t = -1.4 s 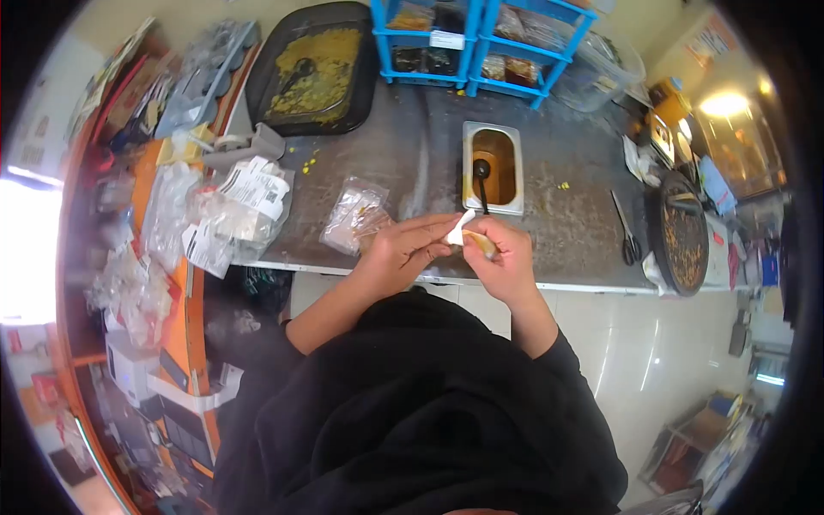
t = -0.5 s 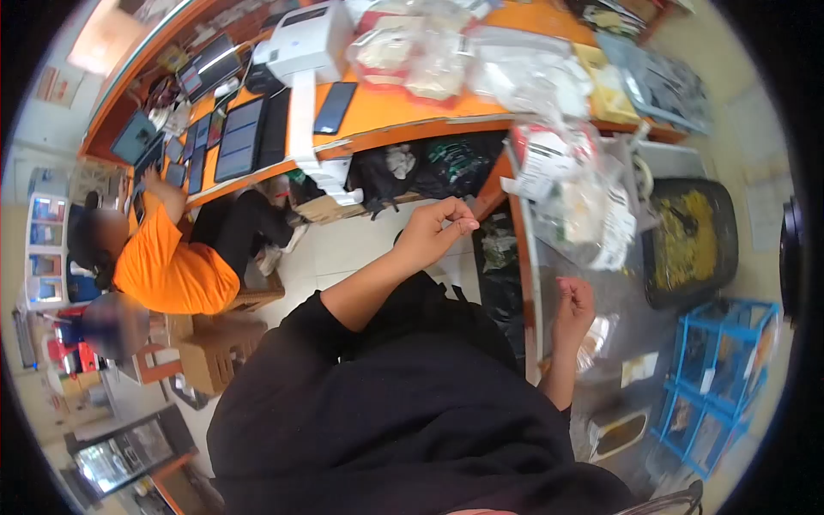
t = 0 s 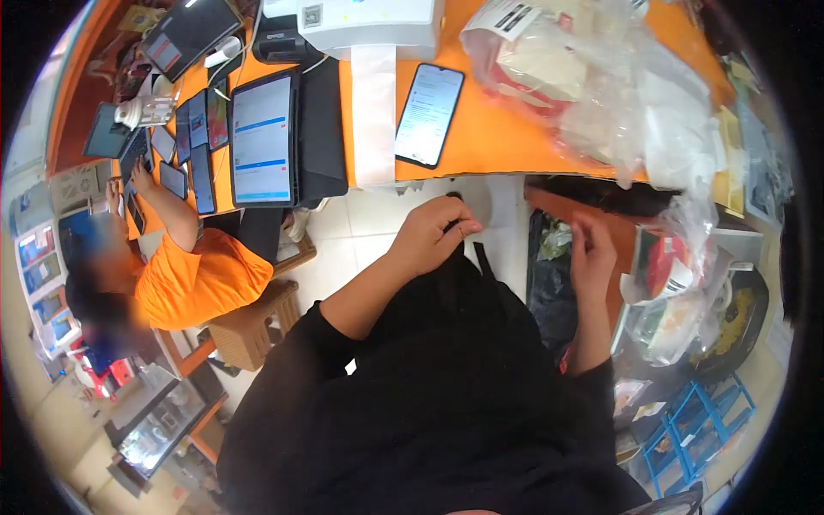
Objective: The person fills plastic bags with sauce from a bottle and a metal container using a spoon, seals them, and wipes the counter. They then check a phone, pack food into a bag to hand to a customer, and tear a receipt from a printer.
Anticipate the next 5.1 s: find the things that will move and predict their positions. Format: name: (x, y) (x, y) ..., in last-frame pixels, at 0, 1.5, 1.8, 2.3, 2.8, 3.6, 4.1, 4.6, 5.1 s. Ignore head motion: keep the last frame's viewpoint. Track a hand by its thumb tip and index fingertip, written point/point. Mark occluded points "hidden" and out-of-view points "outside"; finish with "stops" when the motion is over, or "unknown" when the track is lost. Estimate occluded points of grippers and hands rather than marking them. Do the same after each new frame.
small clear bag of orange sauce: hidden hidden hidden hidden (634, 393) (637, 396) (643, 395) (649, 446) (616, 479)
left hand: (474, 228)/(468, 223) (470, 200)/(469, 199) (499, 224)/(495, 227) (620, 374)/(631, 370) (628, 392)/(636, 383) (627, 390)/(634, 384) (637, 404)/(645, 397) (642, 444)/(641, 438) (620, 478)/(617, 476)
right hand: (577, 226)/(578, 218) (489, 141)/(501, 152) (541, 258)/(543, 262) (657, 407)/(661, 402) (637, 400)/(636, 396) (643, 404)/(644, 400) (641, 404)/(642, 403) (639, 454)/(645, 457) (614, 485)/(616, 481)

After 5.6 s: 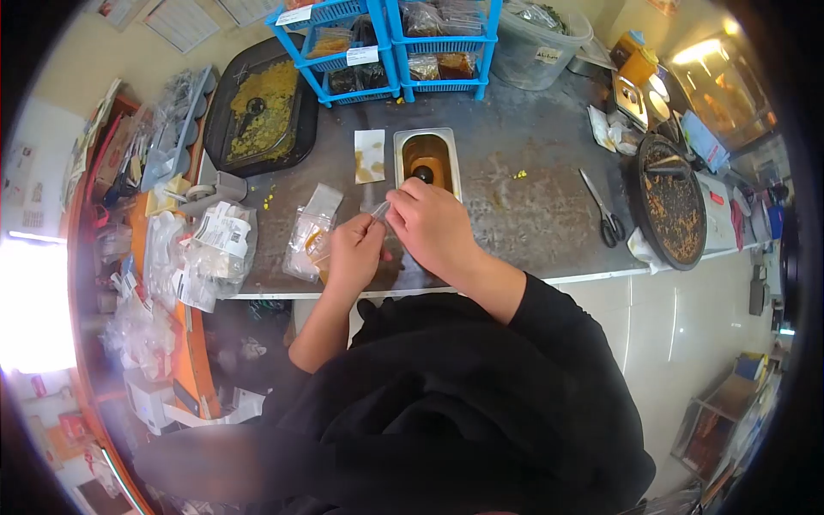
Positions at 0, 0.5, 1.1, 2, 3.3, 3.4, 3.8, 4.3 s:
black plastic ladle: (424, 176) (424, 176) (424, 176) (428, 182) (470, 184) (473, 170) (473, 131) (461, 137)
small clear bag of orange sauce: (381, 212) (339, 225) (372, 234) (406, 243) (371, 208) (382, 196) (419, 170) (423, 160)
left hand: (378, 223)/(382, 238) (363, 193)/(356, 198) (432, 247)/(435, 215) (414, 220)/(407, 204) (391, 201)/(365, 178) (401, 189)/(374, 166) (434, 165)/(402, 141) (426, 153)/(407, 137)
right hand: (396, 212)/(396, 206) (390, 228)/(391, 221) (432, 232)/(427, 225) (438, 216)/(429, 206) (510, 164)/(507, 162) (514, 149)/(512, 147) (527, 111)/(522, 106) (520, 137)/(523, 129)

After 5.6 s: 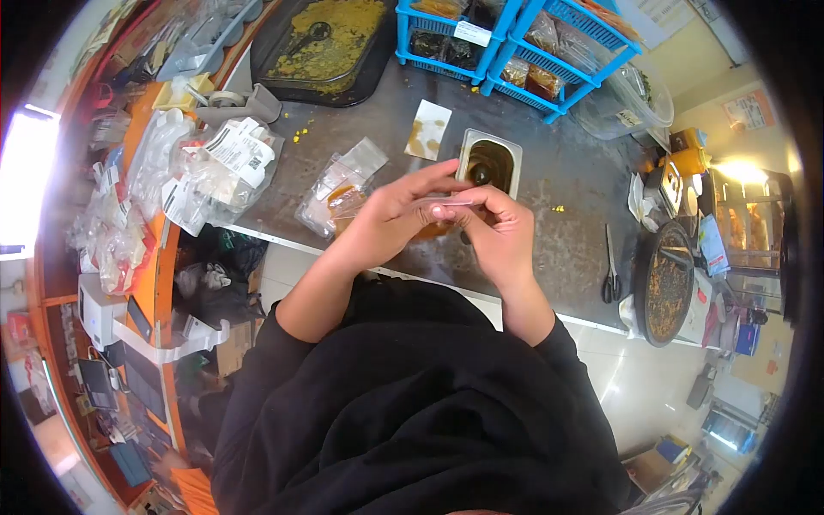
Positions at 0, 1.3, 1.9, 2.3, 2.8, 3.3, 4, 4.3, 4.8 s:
steel pan of orange sauce: (489, 167) (489, 167) (489, 167) (489, 167) (489, 167) (489, 167) (503, 205) (487, 186) (487, 186)
black plastic ladle: (480, 175) (480, 175) (480, 175) (480, 175) (480, 175) (498, 204) (508, 244) (512, 223) (527, 200)
small clear bag of orange sauce: (435, 219) (358, 230) stops
small clear bag of orange sauce: hidden (354, 162) (366, 213) (424, 223) (453, 259) (439, 227) (443, 243) (438, 222) (434, 191)
left hand: (443, 204)/(456, 173) (332, 204)/(321, 191) (371, 197)/(368, 203) (416, 233)/(406, 235) (470, 286)/(469, 255) (460, 223)/(453, 205) (459, 248)/(456, 233) (457, 232)/(453, 215) (454, 201)/(438, 168)
right hand: (447, 212)/(450, 205) (370, 160)/(373, 158) (384, 208)/(385, 195) (439, 230)/(445, 225) (478, 266)/(462, 255) (508, 238)/(499, 227) (513, 252)/(513, 242) (543, 223)/(541, 214) (572, 204)/(569, 197)

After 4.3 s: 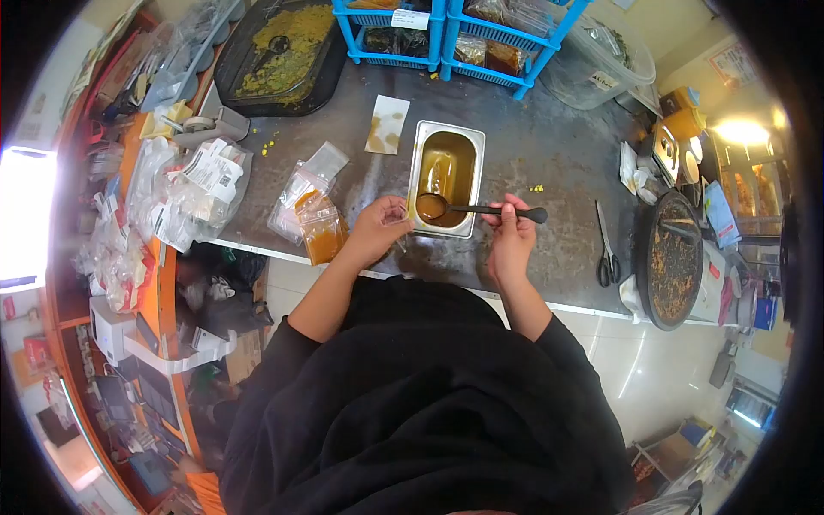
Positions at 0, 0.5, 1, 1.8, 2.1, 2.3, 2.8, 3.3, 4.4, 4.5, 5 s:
black plastic ladle: (476, 209) (487, 183) (502, 146) (497, 143) (490, 162) (446, 196) (427, 202) stops
small clear bag of orange sauce: (319, 227) (319, 227) (319, 227) (319, 227) (319, 227) (319, 227) (319, 227) (319, 227) (319, 227) (302, 241) (301, 226)
small clear bag of orange sauce: (323, 233) (323, 233) (323, 233) (323, 233) (323, 233) (323, 233) (323, 233) (323, 233) (323, 233) (309, 244) (308, 228)
small clear bag of orange sauce: (394, 216) (379, 186) (422, 166) (420, 154) (392, 155) (382, 174) (396, 212) (329, 231) (317, 237) (317, 237) (316, 225)
left hand: (414, 225)/(410, 207) (401, 193)/(381, 162) (445, 170)/(417, 140) (441, 157)/(420, 132) (410, 155)/(398, 128) (386, 157)/(389, 130) (373, 186)/(383, 172) (314, 215)/(320, 214) (303, 208)/(304, 202) stops
right hand: (509, 205)/(507, 195) (535, 180)/(534, 173) (572, 154)/(571, 138) (563, 153)/(567, 142) (521, 165)/(517, 156) (464, 201)/(447, 193) (399, 185)/(399, 180) (333, 221)/(336, 218) (327, 226)/(332, 217) (329, 222)/(334, 215) (326, 203)/(330, 190)

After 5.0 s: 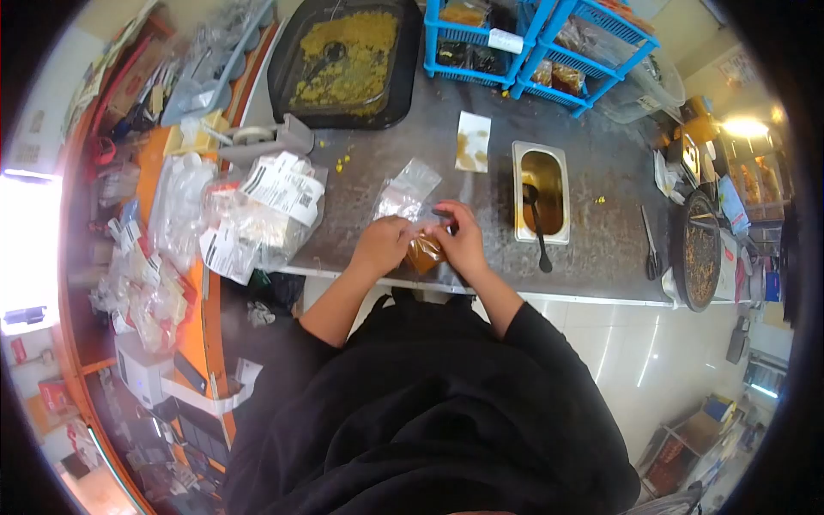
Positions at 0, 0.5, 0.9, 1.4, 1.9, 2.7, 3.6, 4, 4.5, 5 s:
small clear bag of orange sauce: (424, 250) (397, 9) hidden hidden hidden hidden hidden hidden hidden hidden
small clear bag of orange sauce: (425, 251) (396, 12) hidden hidden hidden hidden hidden hidden hidden hidden
small clear bag of orange sauce: (425, 247) (382, 17) hidden hidden hidden hidden hidden hidden hidden hidden
steel pan lid: (689, 157) (689, 157) (689, 157) (689, 157) (689, 157) (689, 157) (690, 153) (693, 149) (694, 147) (683, 104)
left hand: (415, 234)/(408, 226) (365, 3)/(366, 11) outside outside (403, 51)/(400, 51) (545, 183)/(543, 187) (590, 193)/(585, 197) (583, 192)/(579, 196) (560, 188)/(560, 192) (558, 190)/(556, 195)
right hand: (435, 223)/(439, 210) (469, 254)/(465, 250) (476, 250)/(472, 246) (474, 247)/(471, 243) (563, 277)/(552, 280) (638, 213)/(634, 211) (695, 152)/(703, 163) (687, 151)/(702, 156) (687, 153)/(704, 153) (684, 115)/(697, 111)

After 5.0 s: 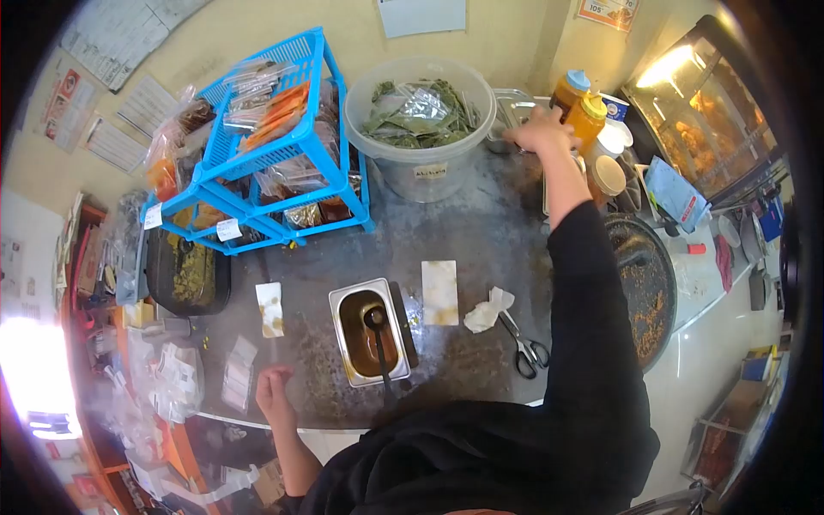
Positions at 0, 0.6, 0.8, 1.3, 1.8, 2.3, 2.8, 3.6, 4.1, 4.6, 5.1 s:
loose empty clear zip bags: (243, 350) (243, 350) (243, 350) (243, 350) (243, 350) (253, 371) stops
small empty clear zip bag: hidden hidden hidden hidden hidden hidden (228, 388) (236, 381) (227, 387) (228, 411) (231, 451)
steel pan of dark chili sauce: (546, 191) (563, 175) (560, 189) (423, 307) (274, 367) (291, 359) stops
black ladle with ring handle: hidden hidden hidden (421, 325) (268, 368) (293, 374) stops
left hand: (273, 373)/(284, 372) (279, 365)/(289, 365) (281, 365)/(293, 363) (255, 384)/(255, 380) (252, 386)/(217, 361) (249, 393)/(227, 369) (235, 396)/(209, 371) (246, 395)/(218, 366) (224, 396)/(231, 394) (225, 410)/(226, 415) (215, 445)/(250, 428)
right hand: (513, 138)/(543, 111) (541, 185)/(580, 170) (542, 207)/(583, 183) (419, 363)/(433, 291) (273, 400)/(274, 358) (259, 370)/(267, 351) (238, 379)/(235, 374) (241, 372)/(242, 369) (228, 383)/(231, 380) (231, 411)/(232, 409) (252, 445)/(240, 434)

